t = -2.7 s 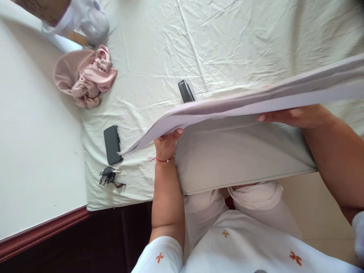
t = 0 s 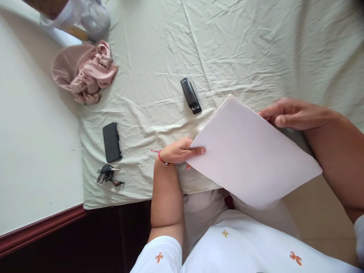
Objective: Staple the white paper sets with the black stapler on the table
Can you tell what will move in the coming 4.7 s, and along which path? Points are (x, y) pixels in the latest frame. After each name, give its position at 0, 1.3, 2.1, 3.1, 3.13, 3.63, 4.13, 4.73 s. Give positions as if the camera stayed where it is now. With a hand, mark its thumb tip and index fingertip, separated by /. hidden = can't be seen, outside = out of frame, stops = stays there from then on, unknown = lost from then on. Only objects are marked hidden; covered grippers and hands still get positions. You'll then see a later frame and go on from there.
stack of white papers: (252, 152) (254, 143) (257, 141) (256, 137) (256, 137) (261, 153) (241, 135) (238, 120)
black stapler: (191, 96) (191, 96) (191, 96) (189, 93) (190, 93) (184, 83) stops
left hand: (207, 154)/(199, 162) (179, 115)/(179, 106) (189, 120)/(188, 101) (186, 126)/(197, 105) (186, 126)/(197, 105) (194, 118)/(188, 102) unknown
right hand: (270, 123)/(251, 128) (251, 105)/(256, 109) (259, 101)/(259, 105) (260, 101)/(264, 106) (260, 101)/(264, 106) (258, 104)/(259, 109) (256, 103)/(264, 106) (266, 97)/(267, 98)

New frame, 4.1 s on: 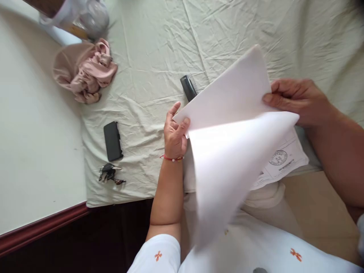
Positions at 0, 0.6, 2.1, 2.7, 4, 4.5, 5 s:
stack of white papers: (242, 133) (239, 117) (235, 114) (234, 110) (203, 73) (217, 59) (240, 77)
right hand: (257, 100)/(266, 103) (268, 94)/(269, 94) (258, 99)/(255, 94) (259, 98)/(254, 99) (248, 124)/(244, 104) (285, 87)/(291, 79) (304, 84)/(297, 76)

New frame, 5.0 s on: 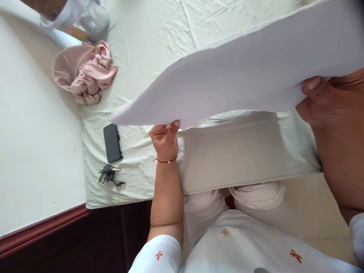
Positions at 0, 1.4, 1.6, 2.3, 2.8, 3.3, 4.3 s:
stack of white papers: (239, 80) (238, 119) (227, 85) (227, 74) (256, 133) (249, 161) (256, 168)
left hand: (180, 122)/(173, 119) (186, 128)/(184, 123) (190, 130)/(180, 121) (184, 121)/(181, 115) (190, 140)/(187, 145) (210, 154)/(203, 163) (209, 152)/(192, 166)
right hand: (301, 87)/(294, 79) (259, 116)/(253, 111) (255, 114)/(257, 96) (253, 114)/(254, 97) (320, 40)/(281, 74) (274, 105)/(252, 126) unknown

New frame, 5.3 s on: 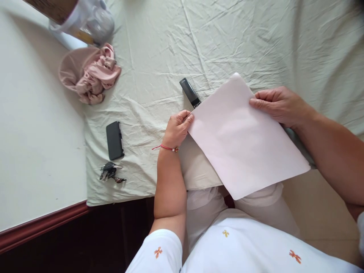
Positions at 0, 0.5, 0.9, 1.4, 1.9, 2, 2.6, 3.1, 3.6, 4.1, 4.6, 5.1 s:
stack of white papers: (245, 136) (251, 140) (255, 141) (259, 143) (263, 143) (265, 144) (267, 143) (268, 147) (271, 157) (270, 162) (260, 146) (234, 81)
black stapler: (190, 93) (190, 93) (190, 93) (193, 95) (192, 99) (192, 99) (193, 99) (193, 98) (194, 101) (194, 101) (194, 101) hidden
left hand: (197, 116)/(193, 122) (186, 106)/(184, 106) (200, 106)/(197, 93) (195, 108)/(195, 100) (193, 108)/(191, 100) (196, 110)/(197, 103) (199, 110)/(199, 104) (198, 109)/(198, 102) (178, 105)/(189, 123) (222, 143)/(214, 144) (215, 135)/(210, 143) (185, 108)/(183, 107)
right hand: (247, 104)/(249, 110) (254, 101)/(251, 106) (255, 102)/(251, 106) (255, 102)/(252, 105) (259, 99)/(261, 103) (260, 99)/(263, 104) (261, 99)/(263, 103) (262, 100)/(263, 103) (254, 113)/(250, 115) (251, 122)/(254, 129) (255, 101)/(256, 114) (274, 81)/(261, 86)

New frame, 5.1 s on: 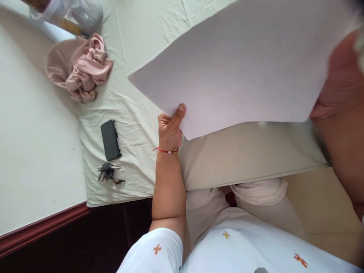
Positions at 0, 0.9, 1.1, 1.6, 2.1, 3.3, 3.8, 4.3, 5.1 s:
stack of white papers: (239, 72) (234, 79) (232, 82) (230, 78) (231, 76) (225, 79) (224, 87) (225, 84) (220, 86)
left hand: (184, 104)/(182, 103) (189, 107)/(183, 105) (187, 104)/(182, 105) (183, 102)/(183, 105) (189, 115)/(183, 110) (182, 114)/(178, 115) (171, 101)/(173, 114) (173, 109)/(165, 122) (175, 103)/(175, 107)
right hand: (285, 71)/(268, 78) (274, 71)/(272, 69) (274, 70)/(267, 73) (270, 70)/(268, 78) (272, 68)/(268, 78) (268, 80)/(268, 73) (267, 83)/(264, 78) (267, 81)/(263, 77) (263, 92)/(257, 83)

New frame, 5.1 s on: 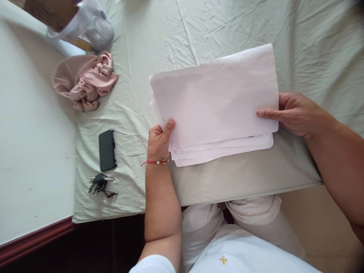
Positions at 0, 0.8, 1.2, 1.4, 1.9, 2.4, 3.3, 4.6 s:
stack of white papers: (217, 105) (228, 95) (238, 110) (234, 87) (230, 89) (233, 88) (218, 92) (251, 163)
left hand: (175, 119)/(175, 121) (183, 139)/(172, 122) (175, 140)/(174, 131) (186, 131)/(181, 123) (189, 136)/(182, 125) (188, 134)/(183, 123) (183, 126)/(182, 122) (202, 145)/(203, 146)
right hand: (257, 113)/(251, 103) (259, 126)/(262, 116) (264, 124)/(261, 104) (256, 122)/(255, 94) (254, 128)/(253, 107) (252, 124)/(252, 102) (276, 102)/(260, 112) (244, 130)/(248, 132)

